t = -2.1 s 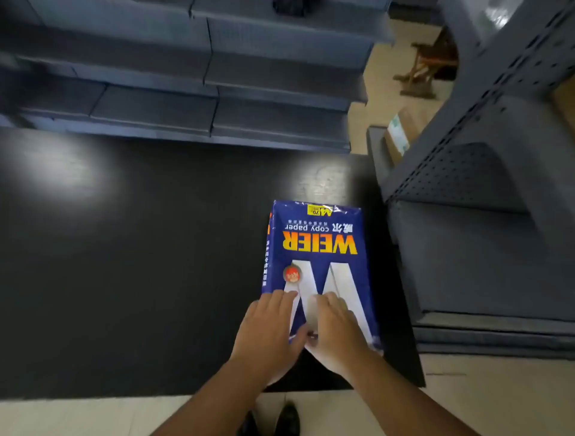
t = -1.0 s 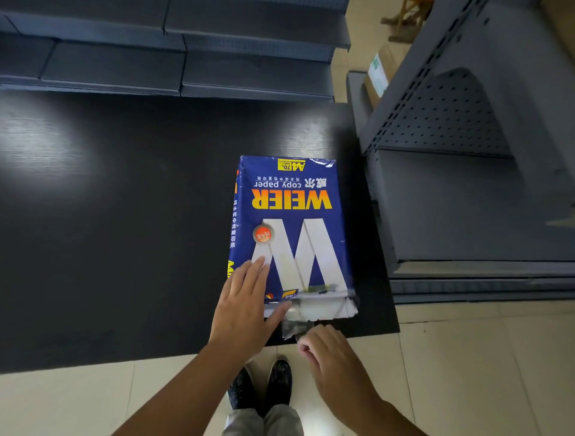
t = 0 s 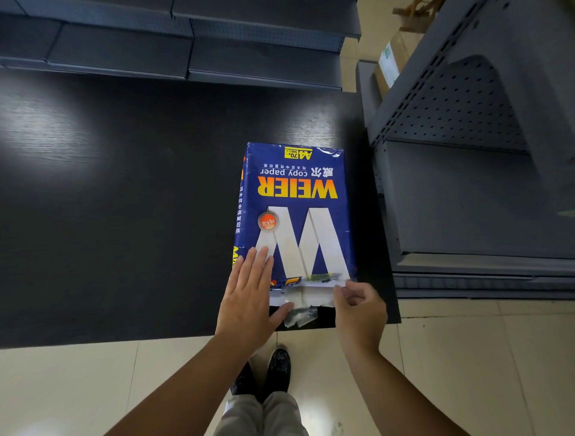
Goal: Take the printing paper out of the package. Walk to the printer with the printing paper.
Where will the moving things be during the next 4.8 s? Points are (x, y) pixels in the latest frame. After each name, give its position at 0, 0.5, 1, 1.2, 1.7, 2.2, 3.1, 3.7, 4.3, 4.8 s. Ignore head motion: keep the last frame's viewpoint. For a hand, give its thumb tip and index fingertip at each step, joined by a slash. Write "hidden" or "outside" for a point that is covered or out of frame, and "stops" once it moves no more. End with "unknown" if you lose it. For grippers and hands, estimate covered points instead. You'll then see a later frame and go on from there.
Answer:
stack of white printing paper: (323, 285) (321, 287) (300, 304) (297, 311) (294, 328) (297, 374) outside hidden hidden hidden
left hand: (292, 301)/(269, 256) (292, 301)/(269, 256) (250, 303)/(237, 284) (236, 313)/(233, 295) (249, 351)/(234, 346) (246, 380)/(228, 334) outside unknown
right hand: (339, 286)/(345, 282) (336, 283)/(339, 284) (348, 314)/(343, 304) (343, 327)/(338, 320) (334, 317)/(331, 302) (348, 363)/(337, 344) outside unknown

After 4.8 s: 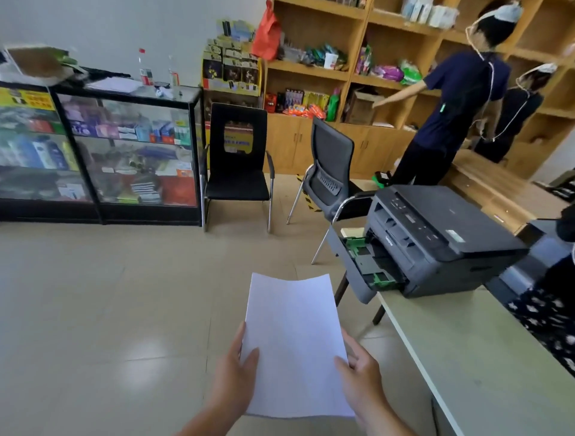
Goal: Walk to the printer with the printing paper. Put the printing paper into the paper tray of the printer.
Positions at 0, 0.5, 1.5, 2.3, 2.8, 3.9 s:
stack of white printing paper: (295, 346) (295, 240) (346, 235) (364, 244) (372, 246) (373, 245)
left hand: (255, 350)/(245, 322) (268, 245)/(264, 230) (333, 230)/(340, 226) (354, 236)/(358, 231) (353, 233)/(356, 236) (357, 233)/(361, 234)
right hand: (340, 367)/(334, 328) (322, 257)/(321, 239) (351, 261)/(361, 259) (375, 268)/(387, 269) (387, 271)/(398, 275) (381, 281)/(377, 281)

